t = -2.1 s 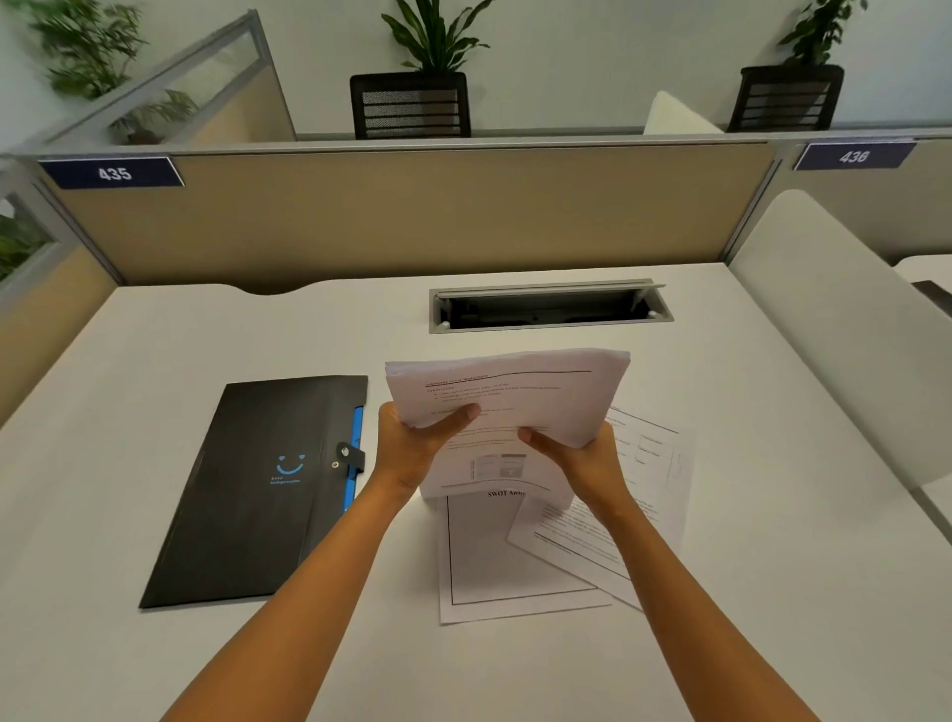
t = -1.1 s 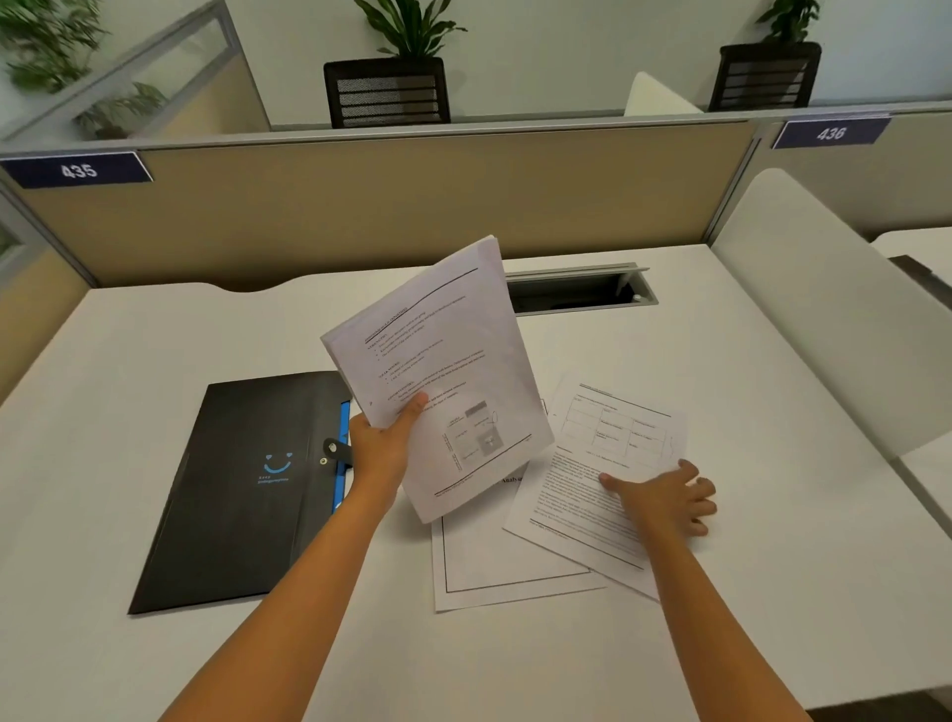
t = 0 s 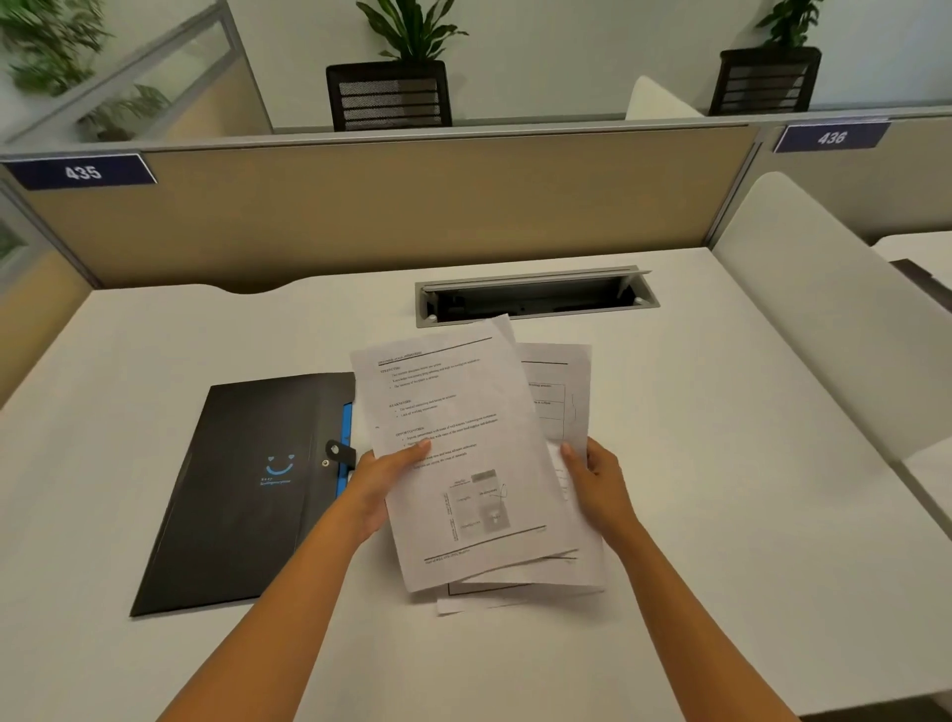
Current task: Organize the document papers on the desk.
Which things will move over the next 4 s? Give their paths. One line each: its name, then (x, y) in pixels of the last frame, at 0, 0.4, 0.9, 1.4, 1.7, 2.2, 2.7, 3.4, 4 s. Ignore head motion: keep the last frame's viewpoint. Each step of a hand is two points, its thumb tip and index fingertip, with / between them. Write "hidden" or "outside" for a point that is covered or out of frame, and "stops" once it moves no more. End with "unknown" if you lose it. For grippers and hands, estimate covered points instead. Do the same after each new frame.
stack of printed papers: (460, 451) (473, 486) (442, 489) (458, 494) (481, 498) (483, 504) (498, 491) (517, 382) (516, 423)
bordered chapter title sheet: (510, 594) (510, 594) (536, 490) (584, 443) (656, 380) (517, 468) (499, 480) (519, 385) (516, 426)
left hand: (435, 447)/(429, 431) (441, 467)/(432, 446) (408, 461)/(401, 444) (424, 464)/(415, 449) (444, 468)/(437, 457) (429, 442)/(441, 457) (470, 456)/(459, 446) (482, 374)/(464, 351) (477, 364)/(466, 349)
right hand: (565, 442)/(554, 430) (528, 445)/(519, 466) (521, 496)/(582, 458) (639, 434)/(643, 433) (728, 388)/(722, 412) (572, 454)/(578, 475) (538, 465)/(558, 444) (548, 394)/(560, 378) (548, 400)/(566, 367)

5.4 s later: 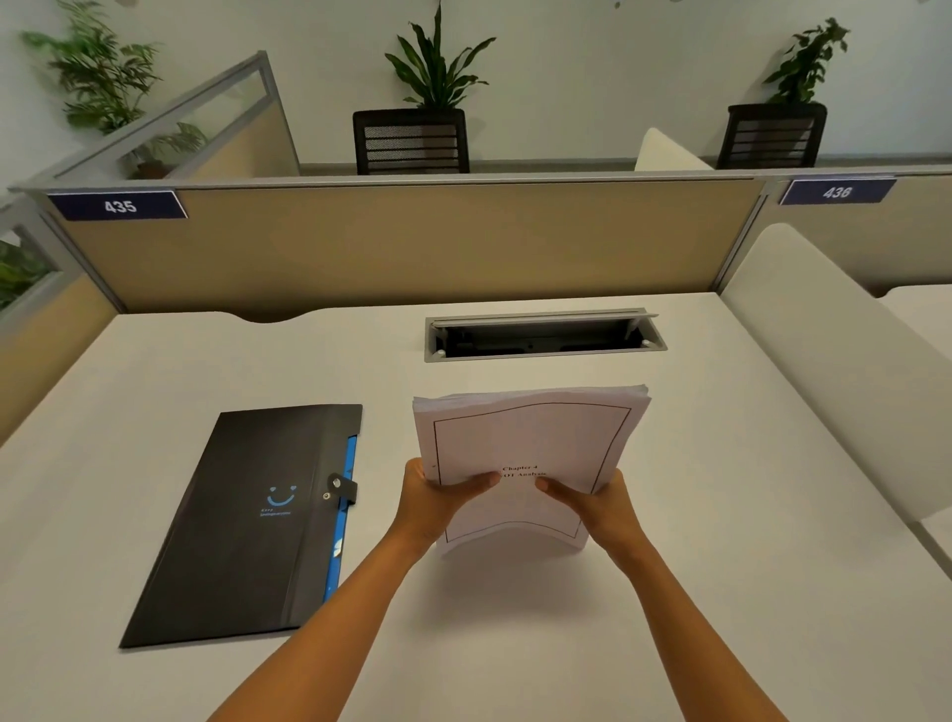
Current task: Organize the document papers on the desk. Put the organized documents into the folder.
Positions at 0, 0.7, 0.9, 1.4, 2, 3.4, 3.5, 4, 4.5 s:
stack of printed papers: (521, 469) (526, 480) (533, 493) stops
bordered chapter title sheet: (521, 473) (525, 477) (532, 490) stops
black smiley-face folder: (254, 517) (254, 517) (254, 517) (254, 517) (256, 512) (334, 517) (342, 520) stops
left hand: (493, 478)/(478, 442) (512, 509)/(499, 496) (516, 517)/(503, 508) (495, 523)/(469, 510) (330, 497)/(274, 490) (391, 519)/(378, 555) (392, 521)/(383, 552) (403, 540)/(358, 496) (377, 542)/(371, 538)
right hand: (538, 483)/(554, 450) (545, 498)/(557, 492) (549, 511)/(564, 506) (565, 513)/(581, 520) (577, 499)/(609, 501) (407, 552)/(394, 534) (396, 563)/(386, 541) (393, 586)/(391, 536) (425, 552)/(428, 509)

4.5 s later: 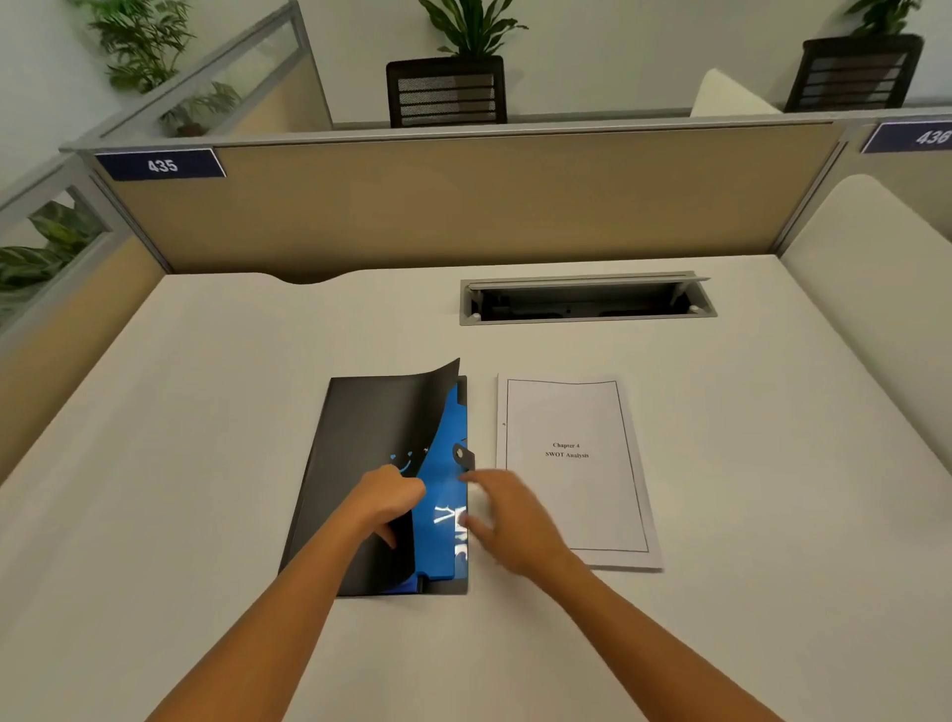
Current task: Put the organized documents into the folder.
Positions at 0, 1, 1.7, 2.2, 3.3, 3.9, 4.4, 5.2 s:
stack of printed papers: (570, 466) (566, 464) (556, 449) (511, 446) (462, 453) (451, 542) (470, 553) hidden
bordered chapter title sheet: (568, 462) (566, 459) (553, 447) (512, 443) (460, 451) hidden hidden hidden
black smiley-face folder: (382, 478) (378, 478) (376, 479) (373, 480) (378, 473) (399, 476) (402, 480) (406, 481)
left hand: (414, 500)/(408, 496) (413, 497)/(408, 498) (403, 496)/(407, 503) (406, 502)/(407, 508) (430, 478)/(424, 488) (438, 471)/(439, 488) (471, 485)/(458, 495) (485, 520)/(454, 464)
right hand: (460, 512)/(464, 470) (579, 471)/(623, 472) (615, 444)/(601, 439) (568, 430)/(561, 429) (475, 440)/(481, 433) (445, 454)/(442, 469) (471, 462)/(473, 444) (478, 454)/(472, 455)

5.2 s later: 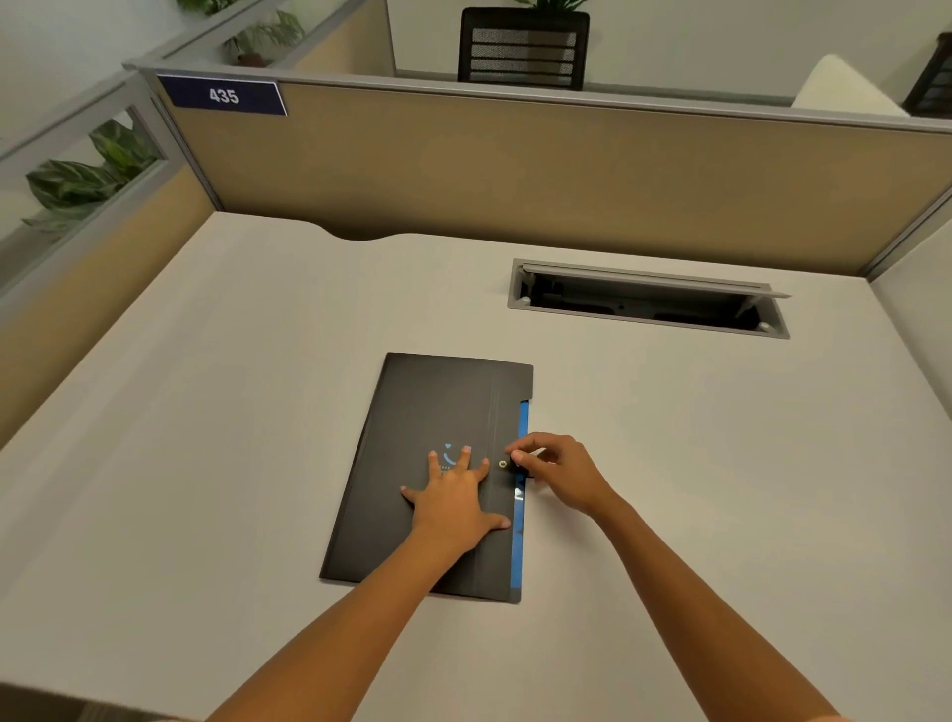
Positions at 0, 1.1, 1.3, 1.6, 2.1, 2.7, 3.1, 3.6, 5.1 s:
black smiley-face folder: (437, 469) (437, 468) (436, 469) (437, 467) (436, 468) (436, 472) (435, 471) (427, 460) (429, 302)
left hand: (511, 519)/(486, 455) (509, 523)/(486, 453) (509, 523)/(486, 453) (509, 521)/(486, 454) (509, 521)/(482, 457) (440, 498)/(356, 460) (436, 499)/(347, 457) (425, 476)/(340, 446) (406, 345)/(373, 320)
right hand: (514, 451)/(506, 451) (503, 454)/(524, 459) (502, 455)/(520, 462) (502, 453)/(520, 462) (515, 459)/(525, 465) (515, 507)/(533, 491) (490, 516)/(526, 500) (476, 504)/(497, 478) (472, 337)/(495, 328)

